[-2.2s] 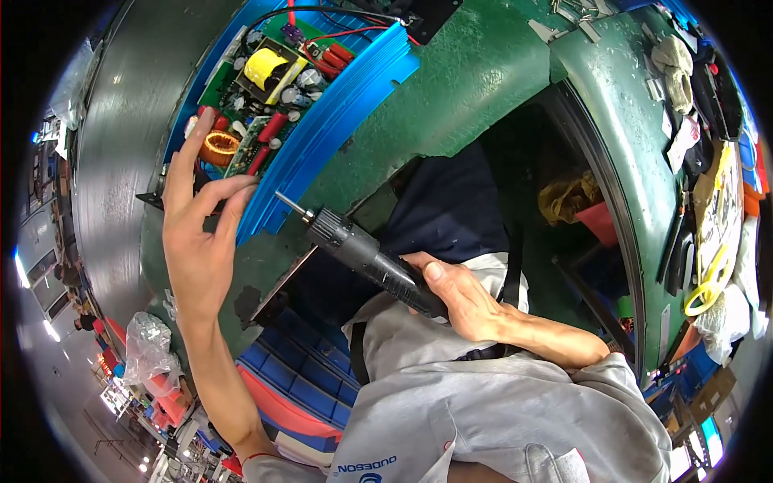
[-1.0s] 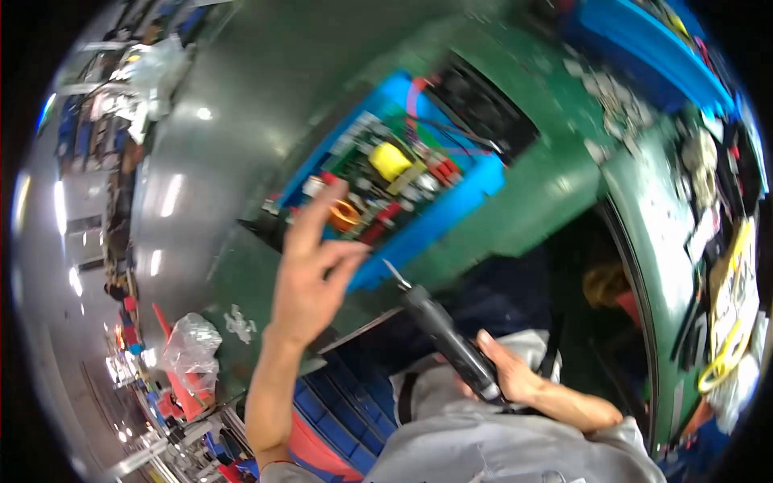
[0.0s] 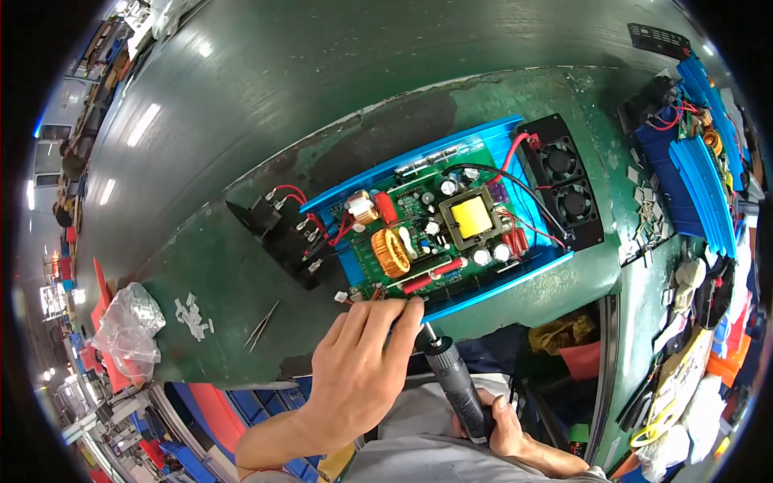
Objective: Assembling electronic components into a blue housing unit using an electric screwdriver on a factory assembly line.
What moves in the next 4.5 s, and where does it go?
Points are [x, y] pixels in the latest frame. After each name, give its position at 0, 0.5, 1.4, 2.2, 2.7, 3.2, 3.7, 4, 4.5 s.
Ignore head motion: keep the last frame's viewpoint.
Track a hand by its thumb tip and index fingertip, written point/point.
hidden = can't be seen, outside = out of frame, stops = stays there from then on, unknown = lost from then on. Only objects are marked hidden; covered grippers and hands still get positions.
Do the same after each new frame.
black electric screwdriver: [457, 386] [465, 387] hidden hidden [647, 203] [647, 203] [647, 203] [644, 199] [515, 364]
metal tweezers: [262, 325] [262, 325] [276, 317] [258, 336] [249, 346] [391, 336] [373, 323] [386, 313] [372, 285]
small metal clamp plate: hidden hidden hidden hidden hidden [492, 338] [462, 312] [471, 296] hidden
left hand: [403, 335]/[413, 305] [395, 337]/[414, 308] [278, 335]/[268, 329] [253, 329]/[252, 318] [246, 348]/[242, 333] [405, 355]/[402, 322] [394, 333]/[381, 317] [404, 318]/[401, 311] [414, 282]/[411, 270]
right hand: [501, 401]/[450, 402] [493, 382]/[436, 406] [339, 238]/[312, 224] [218, 259]/[213, 258] [265, 375]/[256, 365] [508, 338]/[497, 327] [632, 252]/[653, 229] [620, 234]/[650, 208] [499, 408]/[510, 375]

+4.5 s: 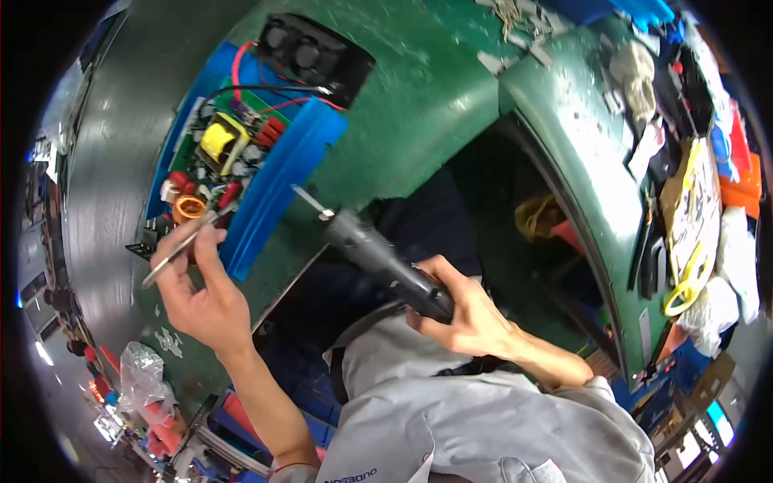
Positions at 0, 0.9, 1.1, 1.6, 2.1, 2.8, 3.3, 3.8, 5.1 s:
black electric screwdriver: [386, 263] [381, 278] [375, 272] [380, 276] [376, 282] [392, 279] [455, 248] [403, 258] [371, 272]
metal tweezers: [181, 248] [207, 247] [221, 247] [234, 259] [244, 250] [292, 270] [219, 301] [183, 317] [183, 317]
left hand: [199, 230]/[190, 223] [224, 229]/[211, 229] [236, 230]/[216, 244] [251, 234]/[225, 230] [226, 256]/[219, 226] [267, 248]/[262, 212] [185, 287]/[174, 278] [161, 311]/[159, 308] [232, 226]/[224, 221]
right hand: [412, 321]/[411, 278] [418, 256]/[378, 312] [430, 268]/[402, 307] [444, 277]/[405, 312] [427, 301]/[413, 305] [446, 265]/[407, 308] [504, 240]/[469, 248] [446, 258]/[431, 273] [416, 281]/[398, 272]

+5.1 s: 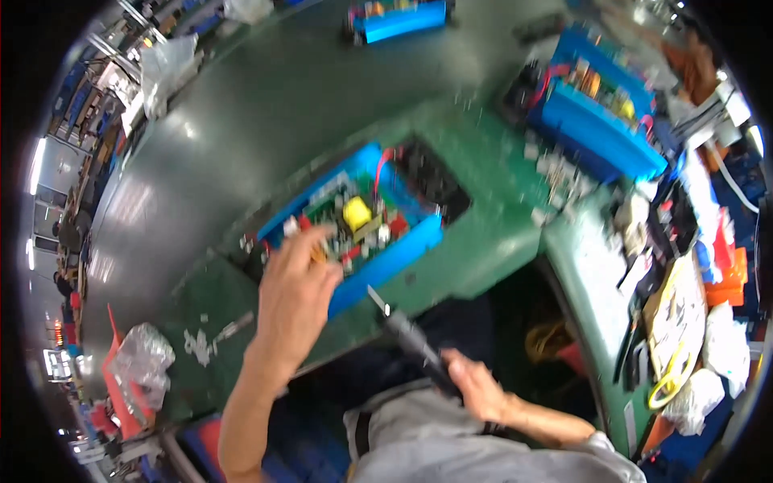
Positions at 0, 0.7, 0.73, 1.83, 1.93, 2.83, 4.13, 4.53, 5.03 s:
black electric screwdriver: [420, 348] [404, 349] [404, 348] [424, 362] [427, 363] [444, 362] [460, 159] [475, 154] [475, 154]
blue housing with circuit board: [399, 19] [399, 19] [399, 19] [399, 19] [399, 19] [399, 19] [399, 19] [399, 19] [260, 71]
black dual-fan end panel: hidden hidden hidden hidden hidden hidden [325, 38] [325, 38] [300, 55]
left hand: [333, 279]/[329, 273] [322, 272]/[323, 264] [322, 272]/[324, 264] [333, 296]/[344, 280] [337, 313]/[345, 286] [352, 303]/[346, 281] [259, 125]/[259, 119] [269, 69]/[289, 90] [255, 86]/[266, 103]
right hand: [450, 363]/[432, 358] [438, 363]/[418, 354] [438, 361]/[418, 355] [459, 349]/[414, 392] [463, 349]/[418, 392] [472, 358]/[442, 380] [459, 212]/[463, 178] [420, 243]/[423, 223] [411, 246]/[413, 231]

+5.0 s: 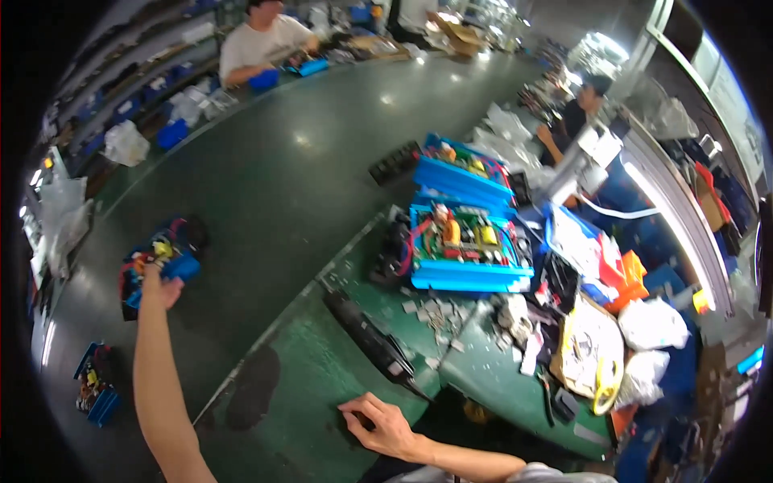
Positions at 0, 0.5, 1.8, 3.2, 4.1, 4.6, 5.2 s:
blue housing with circuit board: [161, 262] [231, 367] [269, 452] stops
black dual-fan end panel: [191, 233] [266, 429] outside outside [205, 475] [203, 470] outside
left hand: [156, 260]/[168, 275] [195, 382]/[203, 390] outside/[293, 470] outside/[219, 477] [223, 467]/[194, 461] [219, 464]/[191, 460] outside
right hand: [345, 417]/[342, 407] [352, 411]/[347, 403] [365, 402]/[359, 397] [276, 467]/[263, 464] [237, 449]/[224, 443] [274, 460]/[264, 461] [342, 415]/[337, 394]

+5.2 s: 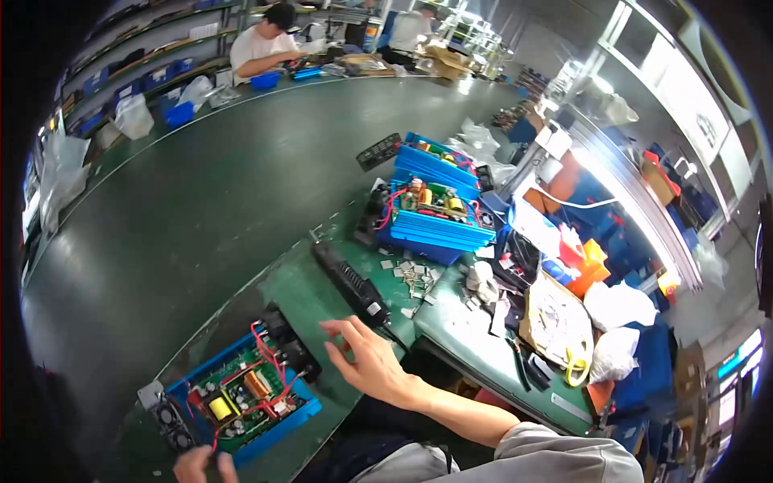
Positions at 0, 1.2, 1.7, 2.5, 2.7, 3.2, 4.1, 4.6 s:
metal tweezers: [182, 475] [182, 475] [182, 475] [182, 475] [182, 475] outside hidden hidden
left hand: [214, 455]/[200, 451] [269, 460]/[251, 457] [271, 459]/[256, 457] [242, 480]/[227, 477] outside/[182, 477] outside outside outside
right hand: [325, 351]/[321, 326] [199, 359]/[199, 356] [197, 356]/[206, 359] [349, 365]/[351, 368] [333, 394]/[334, 399] unknown

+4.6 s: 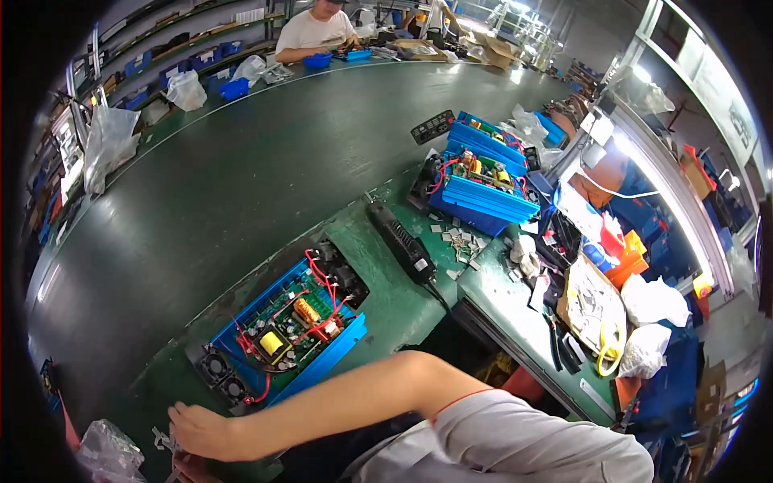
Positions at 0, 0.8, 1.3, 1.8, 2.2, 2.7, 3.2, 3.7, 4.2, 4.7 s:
black electric screwdriver: [401, 239] [401, 239] [401, 239] [400, 236] [426, 319] [372, 417] [371, 415] [376, 414] [366, 414] [366, 410]
metal tweezers: hidden [290, 378] [297, 378] [260, 385] [271, 383] [264, 382] [271, 390] [281, 387] [273, 381] [270, 378]
left hand: [174, 464]/[177, 454] [299, 381]/[290, 370] [303, 381]/[298, 377] [267, 381]/[266, 380] [273, 379]/[272, 379] [261, 379]/[259, 372] [272, 386]/[271, 383] [288, 384]/[283, 379] [271, 378]/[267, 370] [268, 375]/[264, 369]
right hand: [192, 440]/[184, 430] [352, 355]/[344, 350] [357, 356]/[349, 347] [411, 275]/[419, 242] [439, 360]/[446, 321] [400, 449]/[387, 420] [395, 451]/[383, 419] [410, 415]/[388, 429] [397, 422]/[378, 426] [395, 417]/[376, 422]

